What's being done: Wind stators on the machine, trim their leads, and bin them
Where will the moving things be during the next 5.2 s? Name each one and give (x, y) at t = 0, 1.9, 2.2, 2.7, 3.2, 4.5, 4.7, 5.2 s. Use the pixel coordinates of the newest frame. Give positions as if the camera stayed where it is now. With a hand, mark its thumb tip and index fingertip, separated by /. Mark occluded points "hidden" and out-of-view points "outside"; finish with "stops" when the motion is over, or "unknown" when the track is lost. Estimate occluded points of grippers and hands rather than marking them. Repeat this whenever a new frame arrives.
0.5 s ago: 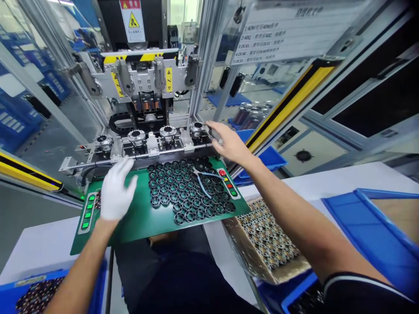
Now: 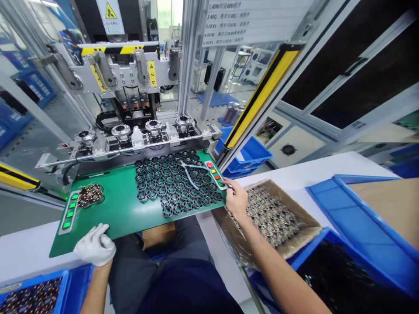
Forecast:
silver metal stator core: hidden hidden hidden hidden (285, 220) (291, 229) (289, 228) (296, 235)
silver metal stator core: hidden hidden hidden hidden (283, 231) hidden hidden (293, 245)
bunch of black plastic end caps: hidden hidden hidden hidden (326, 269) (334, 259) (337, 259) (329, 258)
right hand: (221, 182)/(222, 180) (280, 258)/(285, 254) (283, 265)/(286, 258) (285, 266)/(285, 261) (316, 256)/(313, 255) (321, 249)/(313, 237) (317, 247)/(316, 237) (308, 246)/(310, 239)

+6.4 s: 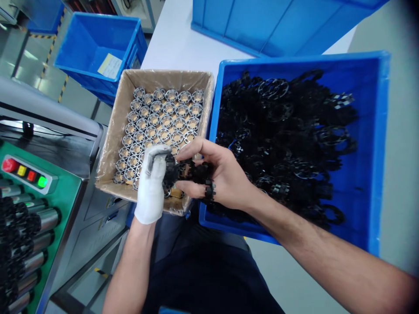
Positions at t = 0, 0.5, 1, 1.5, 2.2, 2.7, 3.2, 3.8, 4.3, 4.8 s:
silver metal stator core: (166, 166) (167, 167) (163, 167) (136, 114) stops
silver metal stator core: hidden hidden hidden (132, 136) (167, 167) (167, 167) (169, 166) (172, 164) (173, 165) (174, 168)
bunch of black plastic end caps: (200, 175) (193, 169) (194, 172) (199, 157) (198, 180) (195, 178) (205, 177) (196, 165) (181, 166) (180, 168)
left hand: (155, 156)/(167, 150) (152, 156)/(168, 144) (175, 164)/(174, 149) (152, 136)/(128, 109) (147, 151)/(174, 147) (149, 150)/(178, 146) unknown
right hand: (172, 188)/(179, 165) (170, 181)/(167, 159) (171, 180)/(164, 163) (180, 162)/(179, 141) (173, 177)/(168, 160) (169, 182)/(164, 159) (177, 174)/(169, 158) (182, 166)/(206, 154) (181, 162)/(174, 161) (182, 160)/(172, 165)

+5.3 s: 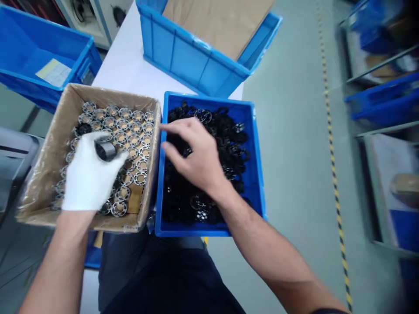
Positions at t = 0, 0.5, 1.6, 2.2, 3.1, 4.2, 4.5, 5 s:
silver metal stator core: (106, 150) (99, 141) stops
silver metal stator core: hidden hidden (93, 174) (120, 171) (121, 173) (124, 187) stops
silver metal stator core: hidden hidden (101, 192) (124, 189) (124, 192) (120, 203) (128, 206) (127, 204)
bunch of black plastic end caps: hidden hidden (196, 170) (195, 184) (199, 167) (211, 164) (150, 183) (148, 185)
right hand: (169, 144)/(160, 130) (193, 139)/(208, 133) (185, 175)/(191, 162) (187, 189)/(186, 184) (196, 169)/(192, 166) (192, 169)/(191, 160) (128, 193)/(127, 182) (126, 188)/(127, 180)

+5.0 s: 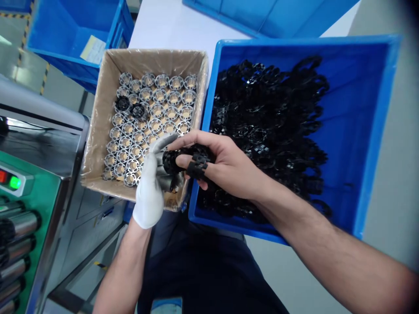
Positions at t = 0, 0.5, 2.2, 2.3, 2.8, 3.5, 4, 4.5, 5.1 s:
silver metal stator core: (166, 162) (165, 159) hidden (164, 162) (161, 161) (164, 79) stops
silver metal stator core: (168, 181) (173, 192) hidden (172, 189) (169, 166) (165, 139) (167, 162) (171, 166) (178, 167)
bunch of black plastic end caps: (194, 161) (198, 160) (204, 163) (203, 164) (201, 167) (211, 172) (195, 175) (196, 177) (202, 176)
right hand: (169, 164)/(168, 154) (167, 163)/(171, 153) (179, 156)/(174, 155) (179, 156)/(173, 157) (188, 159)/(173, 153) (179, 172)/(178, 133) (172, 172)/(171, 144) (172, 180)/(170, 152) (174, 182)/(171, 153)

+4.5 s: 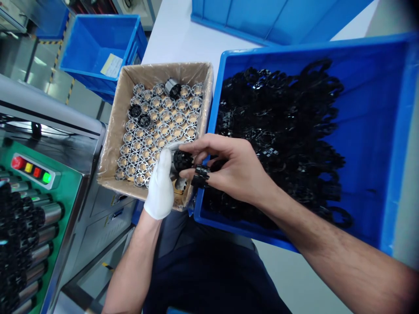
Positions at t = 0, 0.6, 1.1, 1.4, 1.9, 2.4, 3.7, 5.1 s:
silver metal stator core: (177, 162) (179, 163) (163, 165) (159, 157) (175, 160) (171, 160) (139, 83) (139, 83)
silver metal stator core: hidden hidden hidden hidden hidden hidden (142, 148) (176, 156)
silver metal stator core: hidden hidden hidden hidden hidden hidden (150, 166) (177, 176)
bunch of black plastic end caps: (201, 175) (207, 175) (217, 178) (213, 179) (203, 177) (201, 178) (204, 143) (186, 155)
left hand: (162, 148)/(180, 144) (163, 152)/(185, 149) (144, 145)/(167, 151) (137, 141)/(163, 140) (162, 148)/(178, 137) (185, 158)/(181, 142) (156, 164)/(145, 153) (163, 149)/(178, 134)
right hand: (178, 177)/(177, 153) (180, 179)/(178, 153) (182, 181)/(177, 146) (179, 183)/(177, 154) (172, 179)/(176, 152) (177, 171)/(173, 155) (199, 154)/(183, 133) (179, 171)/(179, 146)

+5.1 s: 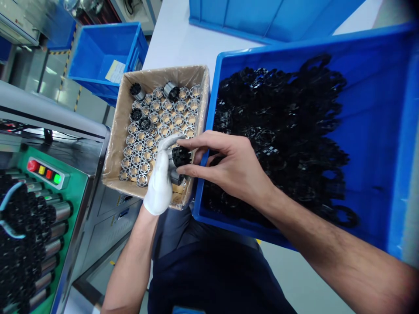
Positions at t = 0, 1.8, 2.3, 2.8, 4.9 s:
silver metal stator core: (175, 157) (178, 160) (162, 147) (146, 99) (146, 99)
silver metal stator core: (175, 175) (175, 176) (173, 163) hidden (182, 162)
bunch of black plastic end caps: hidden hidden hidden (225, 142) (205, 155)
left hand: (160, 151)/(176, 136) (163, 145)/(183, 139) (183, 140)/(172, 135) unknown
right hand: (175, 171)/(175, 148) (178, 174)/(175, 151) (203, 143)/(198, 126) (225, 149)/(221, 135) (188, 154)/(179, 151)

